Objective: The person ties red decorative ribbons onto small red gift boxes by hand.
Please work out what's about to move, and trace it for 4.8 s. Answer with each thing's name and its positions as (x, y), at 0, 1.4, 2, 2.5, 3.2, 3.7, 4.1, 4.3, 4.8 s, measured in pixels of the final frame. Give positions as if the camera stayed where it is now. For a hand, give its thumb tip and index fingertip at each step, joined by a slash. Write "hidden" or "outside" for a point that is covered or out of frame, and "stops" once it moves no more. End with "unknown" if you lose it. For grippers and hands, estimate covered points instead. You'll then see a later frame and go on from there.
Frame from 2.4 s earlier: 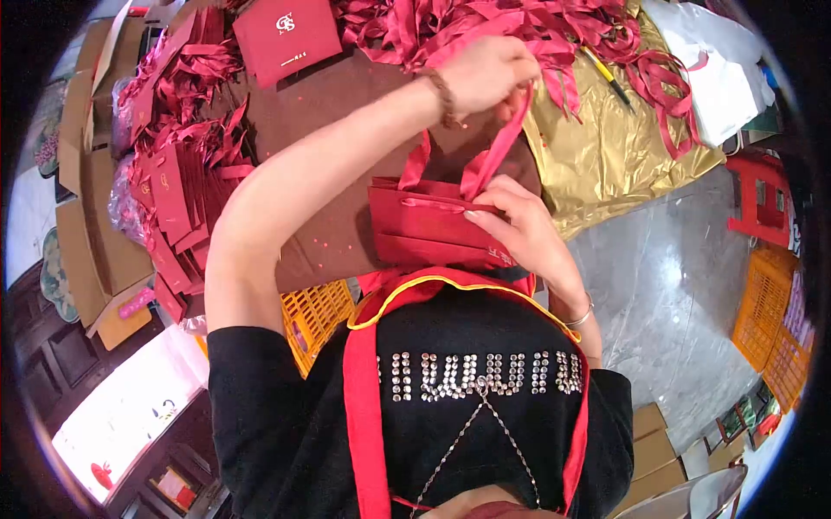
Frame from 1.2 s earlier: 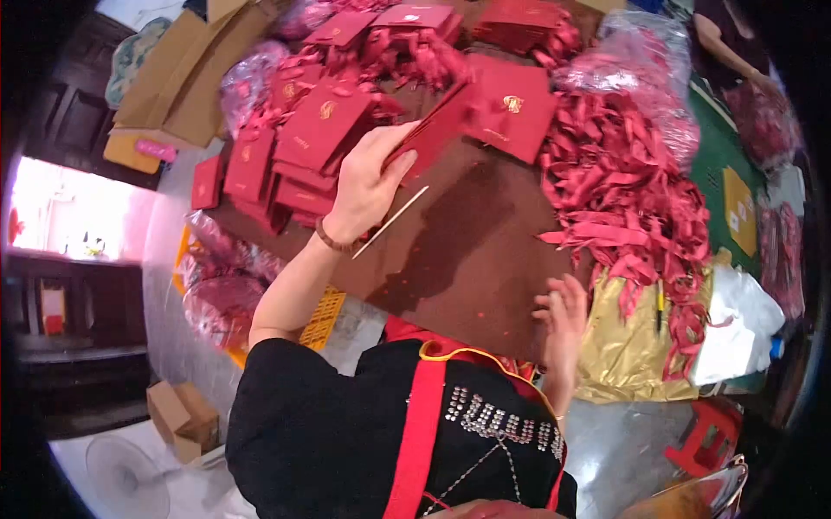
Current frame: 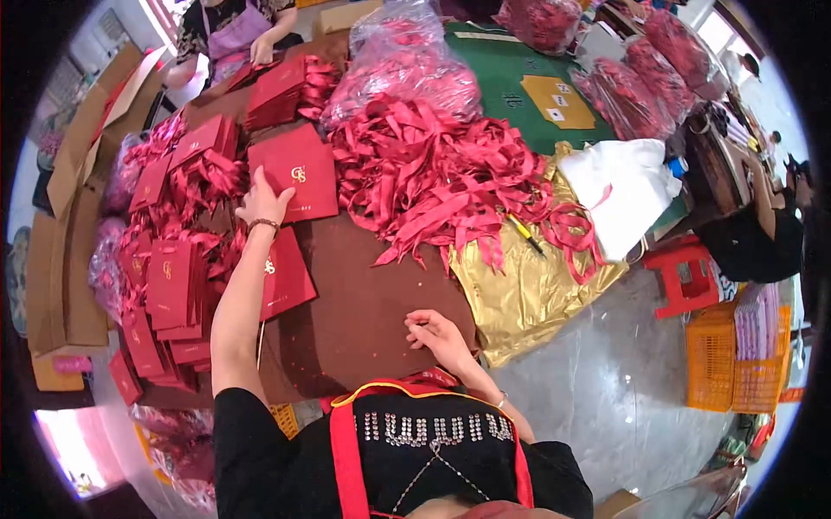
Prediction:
red paper gift bag with gold logo: (295, 174) (408, 325) (409, 325) (408, 327) (406, 341) (406, 346) stops
red satin ribbon: hidden (421, 222) (403, 239) (360, 261) (346, 279) stops
left hand: (289, 192)/(259, 169) (404, 253)/(401, 240) (347, 244)/(367, 224) (328, 267)/(328, 261) (380, 334)/(380, 327) (386, 324)/(382, 318) (388, 317)/(384, 316) stops
right hand: (413, 328)/(408, 317) (436, 316)/(442, 293) (436, 314)/(444, 291) (436, 314)/(443, 292) (420, 308)/(424, 303) (411, 320)/(410, 309) stops

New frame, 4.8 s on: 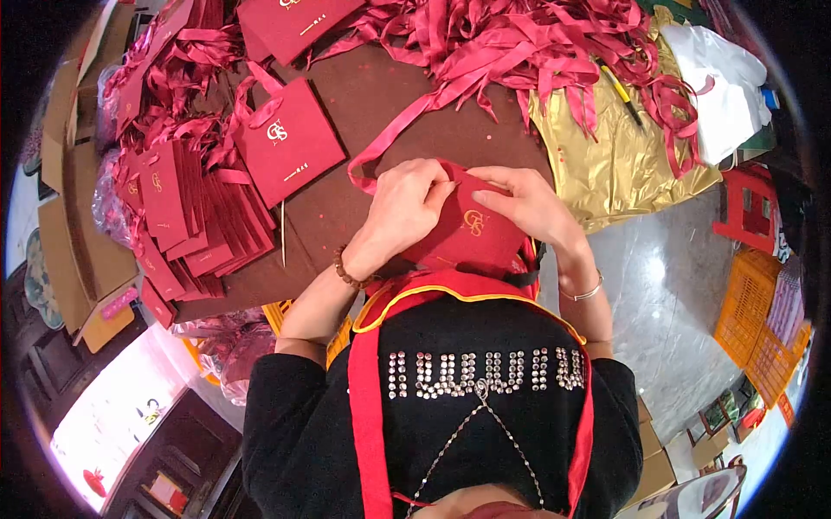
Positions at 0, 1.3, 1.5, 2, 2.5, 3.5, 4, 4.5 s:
red paper gift bag with gold logo: (469, 226) (472, 239) (466, 243) (472, 254) (461, 253) (457, 224) (454, 221) (456, 212)
red satin ribbon: (387, 135) (428, 108) (431, 107) (411, 128) (386, 138) (445, 135) (436, 202) (418, 168)
left hand: (449, 184)/(439, 181) (450, 171)/(445, 170) (444, 181)/(438, 179) (446, 215)/(446, 217) (430, 218)/(427, 221) (416, 193)/(408, 170) (401, 276)/(397, 271) (343, 205)/(363, 157)
right hand: (479, 197)/(472, 176) (474, 210)/(468, 193) (469, 220)/(463, 201) (471, 237)/(461, 220) (463, 241)/(439, 220) (469, 193)/(459, 173) (461, 190)/(455, 174) (469, 186)/(466, 161)

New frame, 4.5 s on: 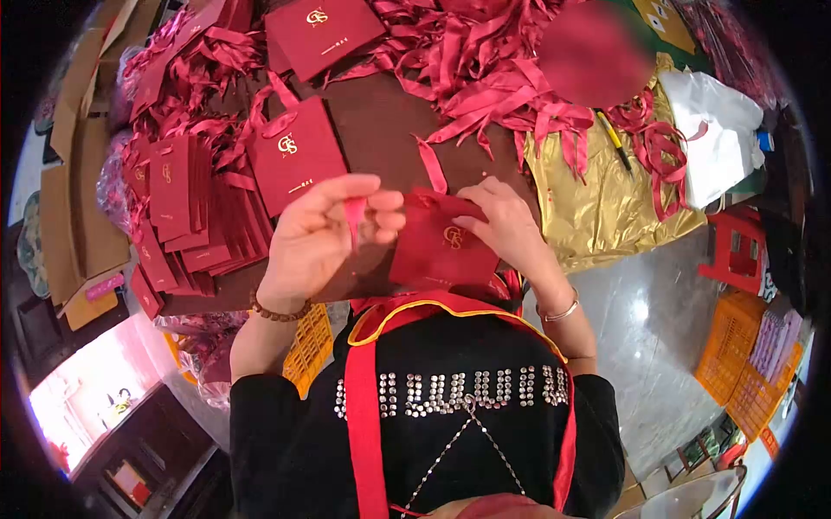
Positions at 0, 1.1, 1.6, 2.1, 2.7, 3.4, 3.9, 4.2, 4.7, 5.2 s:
red paper gift bag with gold logo: (447, 241) (453, 253) (455, 256) (451, 255) (451, 255) (446, 242) (444, 252) (443, 253) (435, 269) (433, 266)
red satin ribbon: (418, 197) (451, 176) (418, 199) (450, 187) (444, 184) (448, 184) (444, 190) (438, 199) (429, 265) (424, 263)
left hand: (348, 223)/(370, 182) (458, 214)/(459, 213) (311, 113)/(307, 95) (454, 242)/(457, 232) (462, 227)/(463, 221) (467, 248)/(487, 232) (468, 238)/(479, 220) (468, 240)/(484, 215) (463, 222)/(462, 220) (462, 230)/(465, 229)
right hand: (462, 218)/(461, 195) (500, 244)/(504, 227) (509, 242)/(514, 239) (495, 235)/(498, 234) (482, 243)/(484, 220) (490, 239)/(486, 227) (488, 246)/(485, 232) (484, 247)/(479, 230) (467, 255)/(473, 235) (467, 255)/(474, 237)

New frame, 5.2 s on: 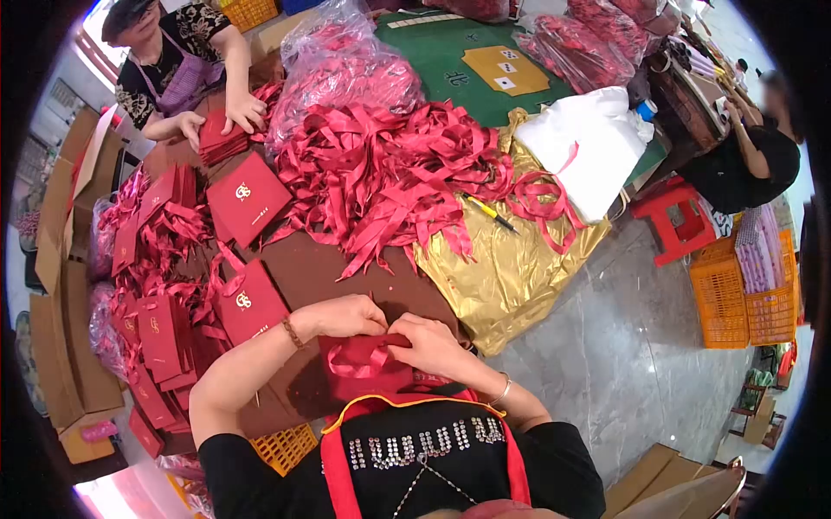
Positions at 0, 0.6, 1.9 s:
red satin ribbon: (360, 367) (358, 365) (383, 305)
left hand: (379, 334)/(385, 333) (378, 335)/(382, 337) (383, 251)/(383, 256)

